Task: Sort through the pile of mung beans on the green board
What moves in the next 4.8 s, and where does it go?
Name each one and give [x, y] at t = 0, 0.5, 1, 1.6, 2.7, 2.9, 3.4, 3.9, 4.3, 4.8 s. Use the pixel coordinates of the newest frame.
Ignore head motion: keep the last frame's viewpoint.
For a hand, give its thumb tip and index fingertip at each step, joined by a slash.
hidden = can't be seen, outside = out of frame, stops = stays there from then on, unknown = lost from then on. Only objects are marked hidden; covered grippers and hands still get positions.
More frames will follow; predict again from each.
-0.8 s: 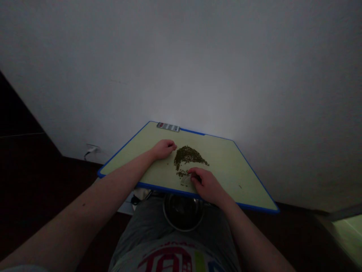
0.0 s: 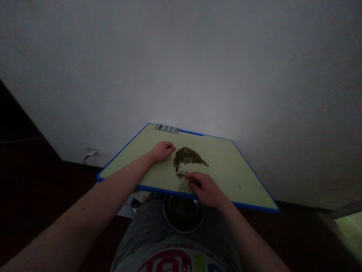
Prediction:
clear plastic scraper: [184, 185] [186, 186] [185, 182] [184, 185] [183, 184] [184, 185] [195, 179] [197, 175] [194, 173] [206, 169]
right hand: [193, 184]/[185, 179] [195, 185]/[188, 179] [194, 183]/[187, 176] [194, 185]/[186, 179] [192, 184]/[185, 179] [193, 184]/[185, 179] [202, 180]/[197, 173] [204, 176]/[200, 170] [200, 175]/[197, 168] [211, 171]/[208, 165]

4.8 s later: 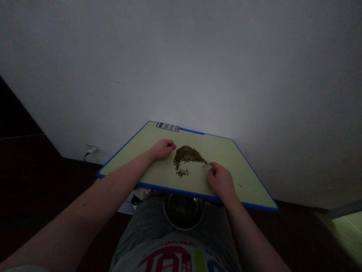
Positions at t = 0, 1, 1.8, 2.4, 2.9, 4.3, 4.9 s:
clear plastic scraper: [207, 168] [195, 174] [193, 175] [198, 171] [199, 172] [188, 165] [194, 172]
right hand: [212, 169]/[209, 164] [201, 176]/[197, 169] [201, 176]/[196, 170] [204, 172]/[200, 166] [205, 174]/[202, 168] [197, 165]/[189, 162] [202, 171]/[195, 166]

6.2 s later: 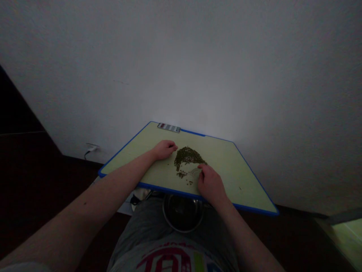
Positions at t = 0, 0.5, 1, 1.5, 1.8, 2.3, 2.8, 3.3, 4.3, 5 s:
clear plastic scraper: [195, 171] [193, 173] [201, 171] [206, 171] [197, 170] [205, 169] [194, 174] [187, 181] [190, 186] [193, 165]
right hand: [202, 173]/[198, 167] [201, 174]/[196, 168] [208, 170]/[204, 165] [212, 171]/[209, 165] [204, 172]/[200, 166] [212, 168]/[208, 163] [202, 175]/[197, 169] [196, 178]/[188, 174] [199, 185]/[193, 181] [200, 167]/[195, 161]

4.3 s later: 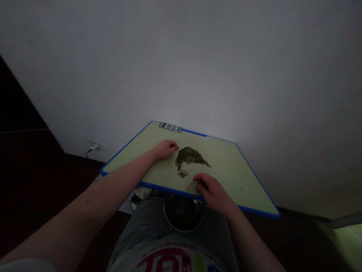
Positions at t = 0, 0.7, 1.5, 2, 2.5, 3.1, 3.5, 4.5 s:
clear plastic scraper: [192, 187] [195, 165] [194, 169] [193, 173] [193, 173] [192, 171] [195, 172] [202, 167]
right hand: [201, 186]/[194, 181] [202, 167]/[197, 162] [201, 170]/[196, 165] [201, 174]/[195, 169] [200, 173]/[195, 168] [200, 170]/[196, 165] [203, 172]/[199, 166] [207, 167]/[206, 163]

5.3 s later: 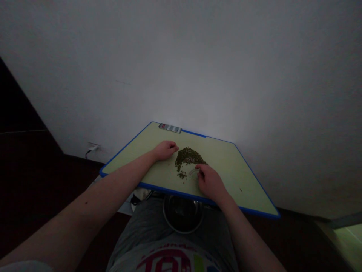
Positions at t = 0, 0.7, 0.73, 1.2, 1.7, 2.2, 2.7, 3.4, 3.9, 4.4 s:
clear plastic scraper: [193, 174] [191, 175] [191, 175] [190, 174] [187, 174] [184, 181] [184, 185] [190, 184] [190, 176] [201, 174]
right hand: [201, 173]/[195, 168] [199, 175]/[193, 170] [199, 175]/[193, 170] [198, 174]/[192, 169] [193, 174]/[187, 169] [192, 179]/[185, 174] [192, 184]/[185, 178] [199, 184]/[192, 177] [197, 177]/[193, 170] [207, 174]/[204, 168]

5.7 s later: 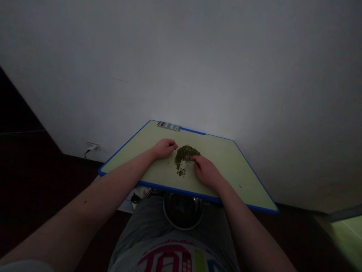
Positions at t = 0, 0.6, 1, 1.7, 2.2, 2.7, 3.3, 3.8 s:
clear plastic scraper: [189, 165] [195, 173] [191, 172] [196, 172] [203, 167] [186, 164] [190, 170] [193, 174]
right hand: [196, 165]/[191, 160] [202, 175]/[197, 169] [198, 174]/[194, 168] [201, 173]/[199, 167] [209, 167]/[206, 162] [193, 162]/[187, 158] [197, 169]/[191, 164] [199, 173]/[194, 167]

